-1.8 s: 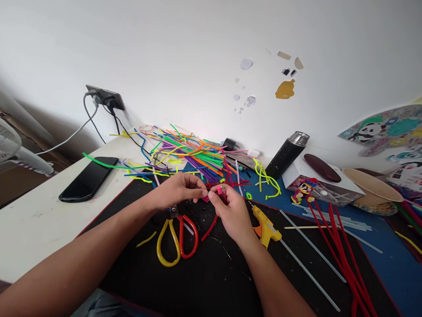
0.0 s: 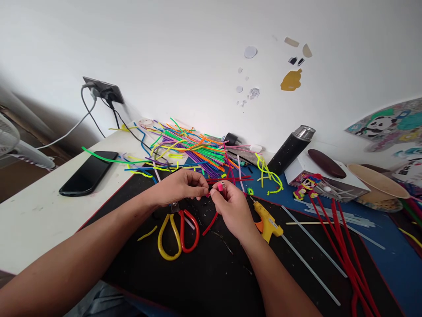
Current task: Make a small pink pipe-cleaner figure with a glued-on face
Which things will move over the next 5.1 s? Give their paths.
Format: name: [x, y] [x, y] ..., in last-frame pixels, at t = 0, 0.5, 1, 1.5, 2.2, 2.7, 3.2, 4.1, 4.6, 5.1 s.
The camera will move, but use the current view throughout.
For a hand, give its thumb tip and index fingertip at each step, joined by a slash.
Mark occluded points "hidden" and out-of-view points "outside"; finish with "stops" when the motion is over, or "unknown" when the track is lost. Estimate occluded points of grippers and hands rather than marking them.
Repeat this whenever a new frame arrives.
small pink pipe-cleaner figure: [220, 188] [220, 185] [215, 190] [212, 194] [212, 193] [212, 193] [215, 189] [229, 182] [227, 183] [225, 185]
left hand: [212, 193]/[207, 195] [210, 190]/[204, 191] [210, 183]/[202, 184] [210, 187]/[204, 188] [212, 190]/[207, 191] [211, 192]/[207, 193] [210, 184]/[204, 186] [209, 188]/[204, 191] stops
right hand: [210, 188]/[213, 192] [210, 185]/[214, 191] [208, 186]/[213, 205] [203, 192]/[212, 207] [203, 193]/[211, 206] [203, 194]/[211, 206] [206, 187]/[214, 198] [218, 180]/[216, 184] [216, 181]/[214, 184] [212, 185]/[211, 183]

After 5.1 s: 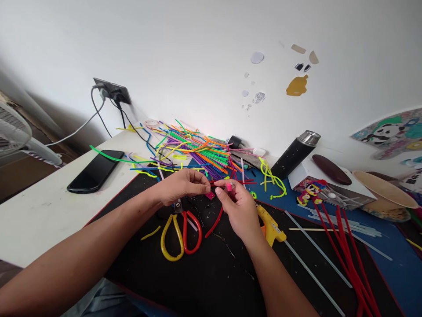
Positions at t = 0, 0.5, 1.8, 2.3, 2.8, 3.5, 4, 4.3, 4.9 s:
left hand: [213, 190]/[209, 194] [213, 192]/[208, 196] [214, 194]/[209, 197] [213, 194]/[209, 195] [217, 191]/[210, 195] [219, 189]/[210, 191] [216, 193]/[216, 185] [217, 192]/[216, 190] [219, 191]/[214, 188]

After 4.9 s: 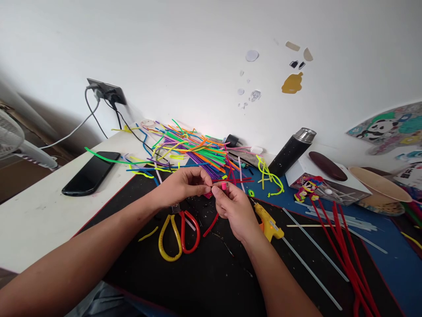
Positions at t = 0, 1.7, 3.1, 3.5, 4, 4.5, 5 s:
small pink pipe-cleaner figure: [224, 186] [222, 188] [217, 191] stops
left hand: [215, 190]/[211, 187] [211, 180]/[204, 185] [215, 186]/[208, 190] stops
right hand: [213, 186]/[212, 192] [218, 182]/[218, 198] [208, 192]/[216, 207] [208, 192]/[214, 205] [210, 191]/[217, 205] [209, 190]/[216, 204] [206, 192]/[216, 204]

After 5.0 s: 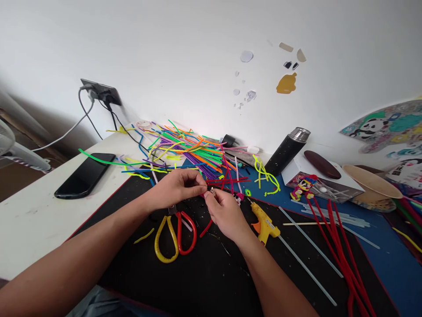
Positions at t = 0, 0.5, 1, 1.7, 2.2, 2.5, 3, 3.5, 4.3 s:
left hand: [209, 189]/[204, 193] [207, 181]/[201, 186] [202, 180]/[202, 182] [203, 191]/[208, 188] [204, 191]/[208, 189] [204, 192]/[207, 188] [202, 182]/[202, 182] [204, 183]/[204, 183] [206, 186]/[206, 187]

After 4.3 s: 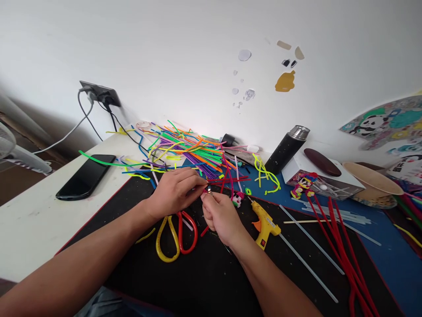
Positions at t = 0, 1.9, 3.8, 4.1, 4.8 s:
left hand: [205, 186]/[206, 186] [209, 189]/[207, 192] [214, 204]/[216, 207] [214, 205]/[216, 207] [215, 184]/[210, 187]

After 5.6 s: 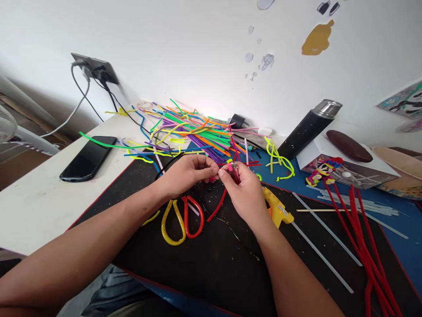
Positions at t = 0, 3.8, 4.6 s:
small pink pipe-cleaner figure: [230, 168] [229, 169] [219, 178]
left hand: [224, 170]/[218, 174] [212, 164]/[215, 166] [207, 155]/[221, 165]
right hand: [220, 169]/[222, 173] [218, 170]/[220, 176] [209, 178]/[209, 182]

